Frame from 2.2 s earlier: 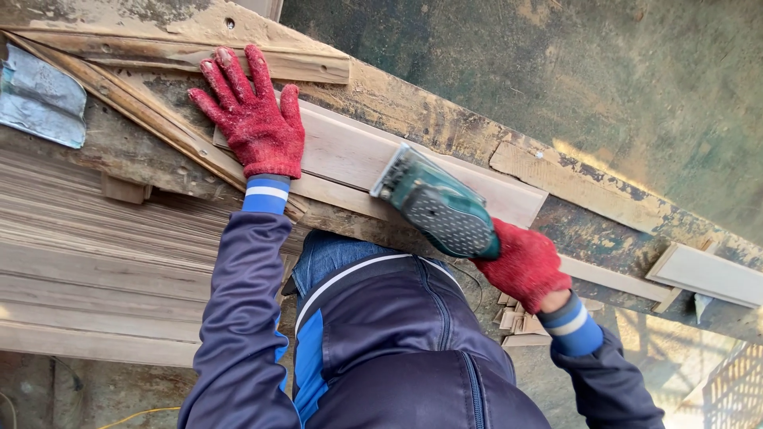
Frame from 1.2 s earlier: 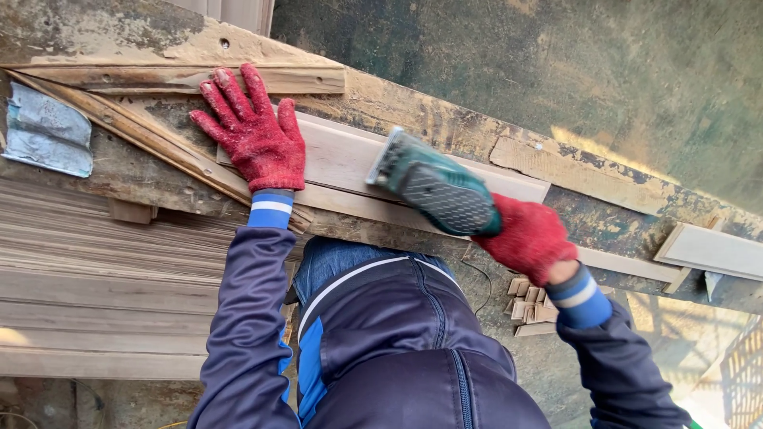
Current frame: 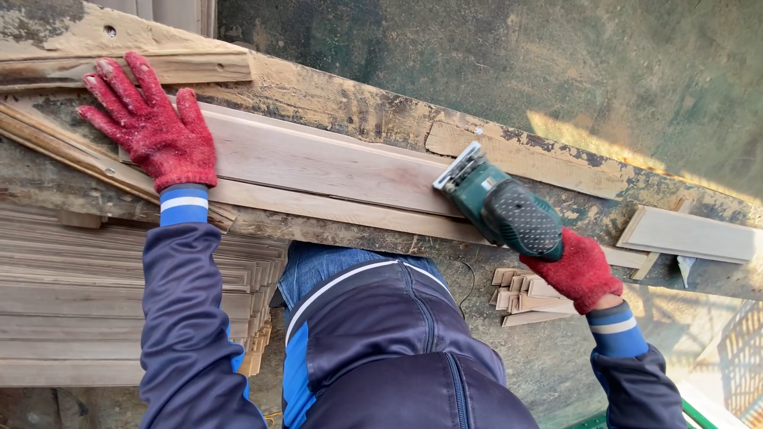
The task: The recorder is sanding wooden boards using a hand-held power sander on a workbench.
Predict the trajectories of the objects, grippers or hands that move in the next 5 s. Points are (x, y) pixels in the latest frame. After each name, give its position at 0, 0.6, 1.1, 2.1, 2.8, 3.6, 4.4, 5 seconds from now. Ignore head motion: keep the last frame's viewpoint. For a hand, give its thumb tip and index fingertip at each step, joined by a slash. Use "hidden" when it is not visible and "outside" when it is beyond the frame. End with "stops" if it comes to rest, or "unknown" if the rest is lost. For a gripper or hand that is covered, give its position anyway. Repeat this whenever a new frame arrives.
teal power sander: (501, 206) (370, 194) (325, 179) (502, 200) (332, 157) (461, 174) (250, 167) (413, 196)
left hand: (188, 87)/(131, 54) (190, 85)/(132, 52) (179, 89)/(127, 53) (178, 90)/(123, 55) (179, 99)/(121, 57) (159, 119)/(108, 79) (159, 118)/(119, 79) (159, 120)/(124, 79)
right hand: (526, 261)/(539, 242) (415, 243)/(417, 210) (368, 227)/(370, 202) (524, 259)/(540, 238) (389, 199)/(390, 167) (495, 232)/(509, 208) (313, 212)/(314, 184) (453, 247)/(457, 211)

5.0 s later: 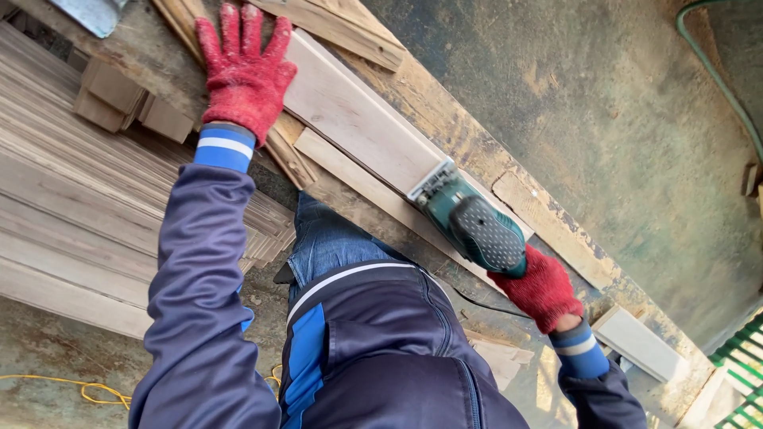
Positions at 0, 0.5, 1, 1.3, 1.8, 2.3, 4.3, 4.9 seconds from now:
teal power sander: (472, 222) (542, 261) (484, 216) (423, 168) (412, 166) (522, 238) (548, 350) (567, 342)
pale grooved wooden board: (372, 133) (372, 133) (372, 133) (372, 133) (372, 133) (372, 133) (425, 183) (414, 165)
left hand: (293, 65)/(281, 18) (291, 63)/(279, 16) (293, 65)/(281, 19) (291, 66)/(279, 20) (273, 66)/(262, 16) (269, 62)/(258, 13) (399, 174)/(385, 182) (365, 97)/(355, 76)
right hand: (495, 276)/(505, 249) (547, 314)/(561, 308) (501, 272)/(515, 251) (453, 228)/(459, 199) (431, 226)/(438, 211) (523, 293)/(532, 278) (534, 378)/(531, 379) (553, 389)/(558, 383)

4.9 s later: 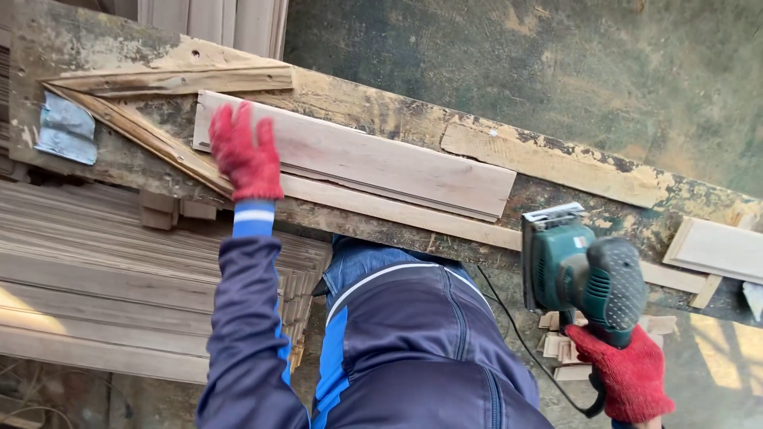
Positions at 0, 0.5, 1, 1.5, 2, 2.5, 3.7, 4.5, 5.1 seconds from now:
teal power sander: (582, 274) (471, 207) (464, 192) (410, 162) (327, 152) (402, 163) (410, 171) (491, 200) (358, 168)
pale grooved wooden board: (355, 156) (337, 159) (323, 155) stops
left hand: (269, 118)/(251, 105) (298, 118)/(272, 81) (266, 107)/(234, 70) (259, 105)/(234, 70) (255, 102)/(232, 70) (253, 103)/(231, 71) (255, 117)/(224, 70) (255, 118)/(220, 72) (240, 110)/(224, 73)
right hand: (578, 333)/(589, 325) (499, 264)/(513, 229) (496, 239)/(505, 201) (444, 201)/(451, 167) (368, 194)/(371, 163) (428, 215)/(443, 191) (447, 217)/(455, 190) (537, 245)/(537, 212) (400, 209)/(401, 181)

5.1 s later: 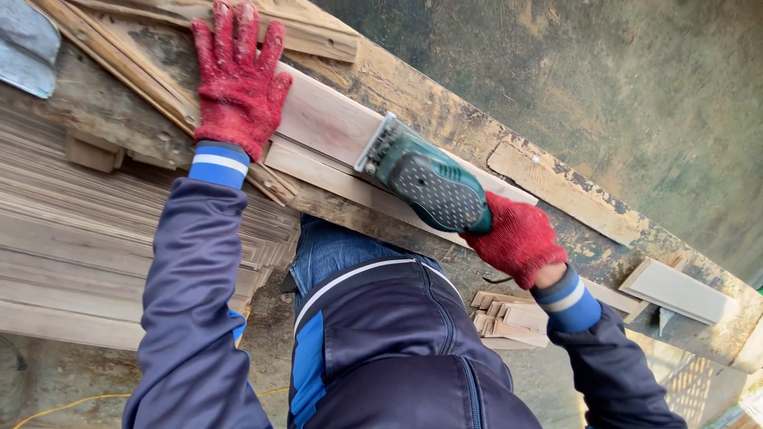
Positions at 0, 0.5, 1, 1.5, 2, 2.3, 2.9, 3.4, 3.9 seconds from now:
teal power sander: (423, 179) (410, 181) (510, 237) (529, 216) (496, 179) (545, 214) (488, 194) (523, 210) (511, 206)
left hand: (290, 74)/(278, 21) (290, 72)/(276, 20) (287, 72)/(277, 21) (287, 73)/(276, 21) (290, 73)/(278, 22) (288, 74)/(277, 22) (289, 74)/(278, 22) (289, 74)/(278, 22) (434, 97)/(445, 49)
right hand: (466, 234)/(470, 205) (444, 233)/(456, 205) (539, 292)/(548, 262) (548, 274)/(566, 256) (522, 238)/(537, 217) (556, 273)/(571, 259) (518, 254)/(527, 224) (543, 269)/(558, 248) (524, 264)/(543, 248)

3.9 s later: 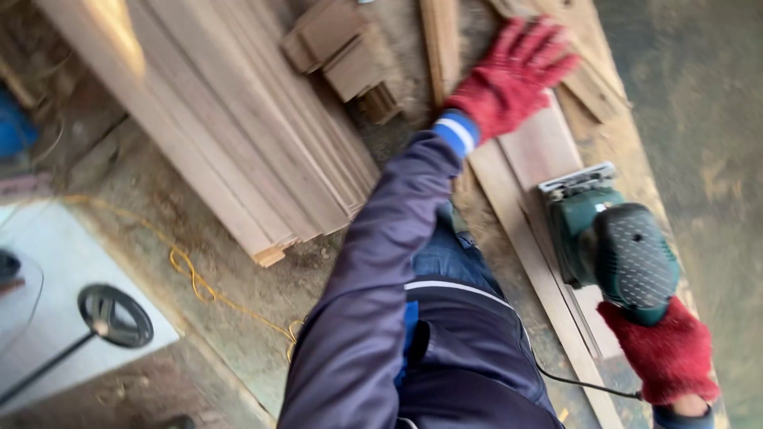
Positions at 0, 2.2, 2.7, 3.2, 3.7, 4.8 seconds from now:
teal power sander: (610, 244) outside outside outside outside outside
pale grooved wooden board: (551, 179) outside outside stops
left hand: (548, 99)/(576, 48) (722, 286)/(747, 265) outside outside (574, 291)/(585, 235) outside
right hand: (606, 313)/(639, 305) outside outside outside outside outside

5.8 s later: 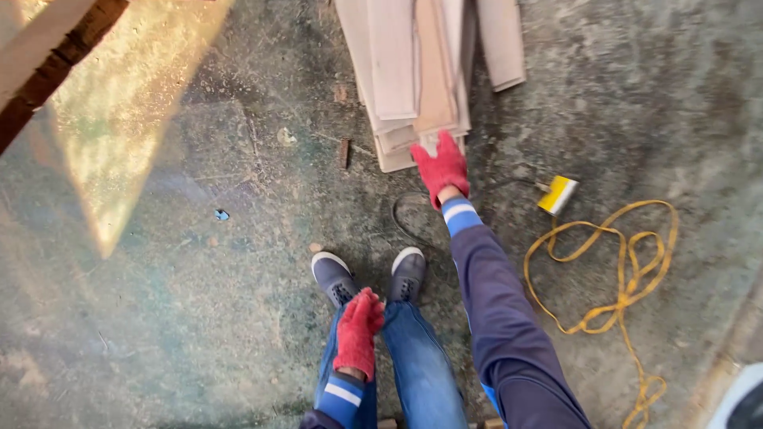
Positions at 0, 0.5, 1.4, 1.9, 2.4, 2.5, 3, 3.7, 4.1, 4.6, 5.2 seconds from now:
wooden board with dark streak: (393, 54) (393, 54) (358, 81) (367, 243) hidden hidden outside outside outside outside outside
left hand: (363, 301)/(368, 293) (343, 193)/(341, 189) (362, 110)/(359, 115) (406, 349)/(402, 347) unknown
right hand: (414, 149)/(440, 132) (400, 116)/(411, 95) (382, 107)/(384, 100) (408, 307)/(407, 304) outside unknown

